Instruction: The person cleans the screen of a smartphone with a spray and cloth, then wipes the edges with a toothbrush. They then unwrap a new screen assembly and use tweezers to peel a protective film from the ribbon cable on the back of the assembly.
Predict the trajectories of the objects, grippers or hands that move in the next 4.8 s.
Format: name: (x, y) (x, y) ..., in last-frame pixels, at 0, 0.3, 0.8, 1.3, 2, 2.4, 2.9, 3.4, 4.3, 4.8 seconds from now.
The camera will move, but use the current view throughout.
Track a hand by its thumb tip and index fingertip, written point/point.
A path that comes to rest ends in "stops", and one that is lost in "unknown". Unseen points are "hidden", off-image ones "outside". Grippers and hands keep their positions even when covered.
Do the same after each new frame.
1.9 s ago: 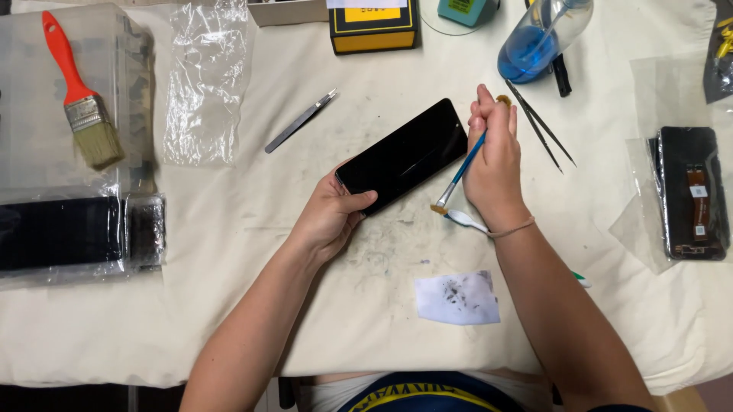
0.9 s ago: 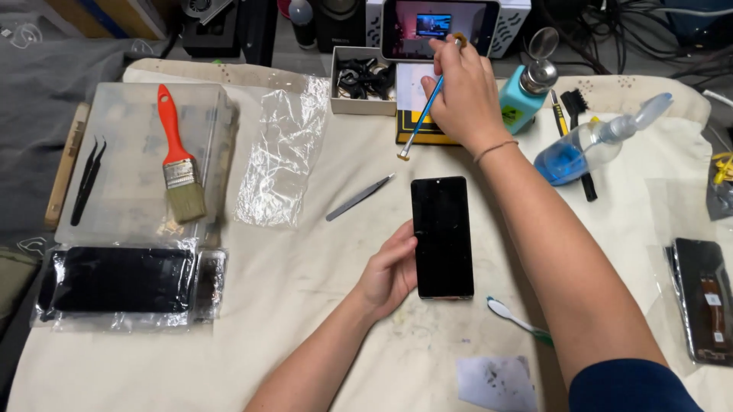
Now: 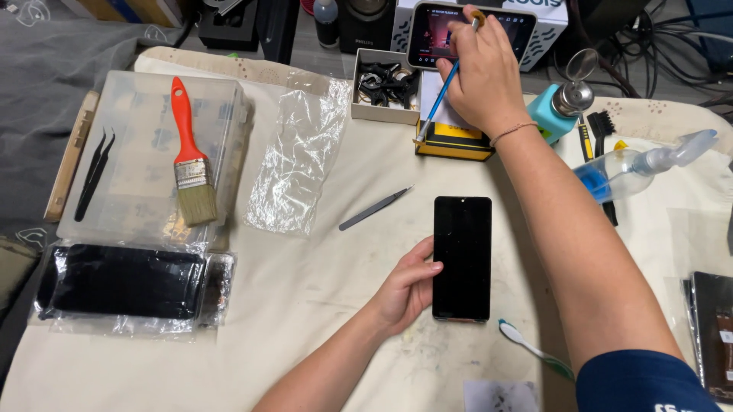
black smartphone screen assembly: (462, 259) (463, 259) (461, 266) (467, 280) (464, 270) stops
small blue-handled paintbrush: (444, 89) (456, 85) (597, 213) (584, 268) (582, 279) (581, 285) stops
clear spray bottle of blue liquid: (624, 173) (624, 173) (624, 173) (624, 173) (571, 340) (552, 409) (572, 395) (569, 378) (586, 237) (586, 237)
stained white cleaning cloth: (500, 397) (500, 397) (500, 397) (500, 397) (500, 397) (500, 397) (500, 397) (500, 397) (499, 399) (455, 305)
left hand: (444, 266)/(459, 236) (445, 271)/(460, 241) (455, 293)/(444, 236) (467, 326)/(449, 229) (457, 340)/(449, 230) (457, 337)/(439, 225) (451, 333)/(442, 228) (450, 333)/(441, 228) (434, 262)/(424, 223) (418, 255)/(429, 235)
right hand: (442, 61)/(451, 32) (461, 48)/(462, 19) (527, 180)/(511, 172) (562, 291)/(592, 320) (561, 300)/(550, 260) (532, 356)/(506, 355) (564, 346)/(541, 338) (559, 339)/(533, 300) outside/(505, 405) (467, 331)/(456, 320)

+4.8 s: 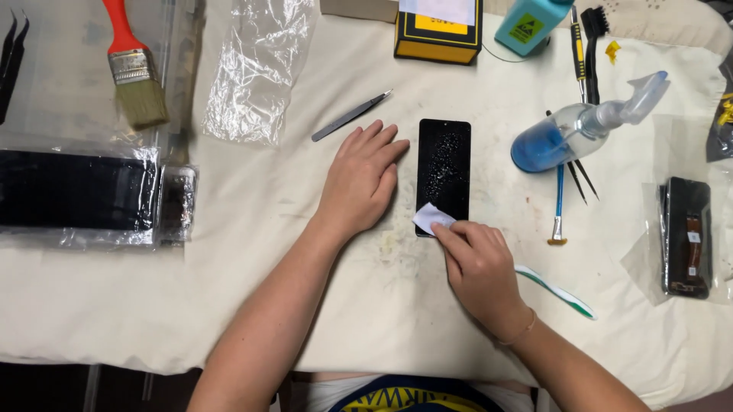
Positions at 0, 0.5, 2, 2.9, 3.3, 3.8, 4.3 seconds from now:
stained white cleaning cloth: (434, 220) (443, 118) (437, 132) (429, 183) (429, 195) (433, 187) (435, 233)
left hand: (395, 163)/(407, 144) (435, 244)/(407, 134) (427, 246)/(406, 134) stops
right hand: (445, 240)/(434, 230) (447, 147)/(437, 127) (437, 156)/(429, 138) (428, 205)/(420, 188) (435, 219)/(421, 199) (434, 211)/(426, 190) (437, 258)/(427, 239)

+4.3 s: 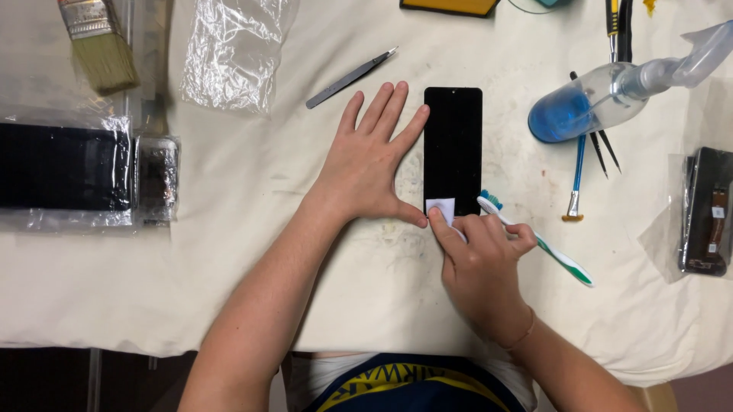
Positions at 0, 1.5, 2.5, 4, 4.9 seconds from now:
stained white cleaning cloth: (441, 209) (472, 212) (481, 167) (464, 106) (440, 191)
green and white toothbrush: (538, 241) (530, 230) (575, 207) (564, 207) (564, 207)
left hand: (430, 228)/(428, 108) (428, 223)/(426, 108) (431, 225)/(410, 123) (426, 224)/(417, 116) (424, 229)/(426, 100)
right hand: (442, 236)/(432, 215) (498, 230)/(461, 220) (503, 190)/(465, 170) (482, 132)/(451, 112) (456, 239)/(420, 204)

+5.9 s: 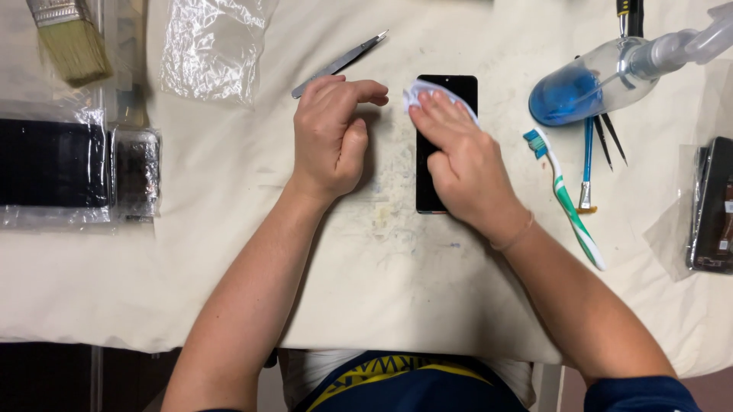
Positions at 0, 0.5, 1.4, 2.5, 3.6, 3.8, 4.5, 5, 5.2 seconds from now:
stained white cleaning cloth: (435, 96) (458, 172) (464, 166) (430, 143) (472, 74) (471, 91) (469, 88) (442, 161) (459, 228)
left hand: (357, 125)/(386, 94) (361, 129)/(389, 99) (361, 135)/(388, 104) (365, 132)/(390, 104) (366, 128)/(394, 100) (367, 127)/(394, 99) (370, 134)/(397, 108) (363, 135)/(386, 110) (350, 134)/(375, 103)
right hand: (441, 156)/(409, 110) (464, 222)/(432, 180) (464, 224)/(431, 176) (437, 211)/(406, 161) (458, 143)/(452, 81) (457, 161)/(445, 99) (459, 153)/(447, 96) (437, 228)/(410, 169) (443, 275)/(429, 227)

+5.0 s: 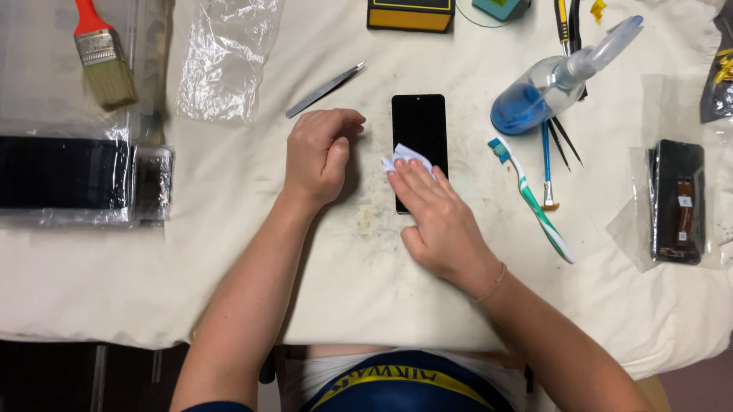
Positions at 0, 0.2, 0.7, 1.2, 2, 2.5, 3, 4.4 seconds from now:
black smartphone screen assembly: (420, 147) (420, 147) (420, 147) (433, 136) (419, 147) (449, 145) (482, 150) (422, 206)
stained white cleaning cloth: (408, 160) (434, 249) (563, 308) (520, 283) stops
clear plastic sleeve: (228, 57) (228, 57) (233, 50) (318, 219) (318, 266) (306, 250) (318, 217) (299, 227)
left hand: (344, 144)/(363, 123) (332, 144)/(353, 117) (249, 126)/(244, 126) (218, 270)/(231, 251) (366, 154)/(374, 127) (394, 273)/(389, 235) (379, 168)/(384, 138) (391, 179)/(397, 163)
right hand: (414, 226)/(387, 174) (421, 268)/(407, 225) (426, 209)/(470, 193) (437, 199)/(484, 138) (477, 172)/(515, 119) (515, 158)/(516, 138) (552, 165)/(566, 148) (468, 185)/(479, 148)

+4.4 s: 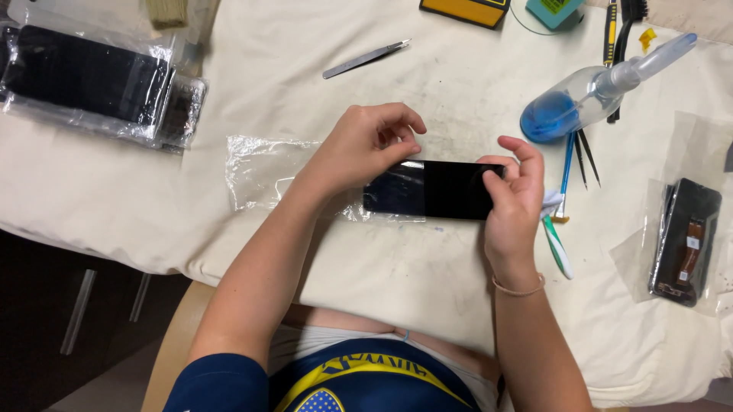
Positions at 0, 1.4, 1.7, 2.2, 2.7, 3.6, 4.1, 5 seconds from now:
black smartphone screen assembly: (435, 190) (515, 103) (507, 97) (469, 148) (449, 135) (449, 162) (363, 119) (61, 71)
clear plastic sleeve: (315, 177) (519, 94) (511, 85) (478, 107) (494, 102) (457, 159) (365, 113) (65, 73)
left hand: (413, 153)/(422, 137) (464, 156)/(469, 141) (466, 153)/(482, 135) (458, 153)/(468, 140) (428, 120)/(426, 110) (434, 170)/(426, 149) (346, 136)/(339, 119) (118, 68)/(93, 87)
right hand: (486, 176)/(504, 142) (613, 75)/(618, 62) (604, 54)/(608, 44) (581, 29)/(588, 30) (503, 130)/(504, 117) (512, 111)/(552, 64) (493, 123)/(491, 112) (466, 117)/(472, 100)

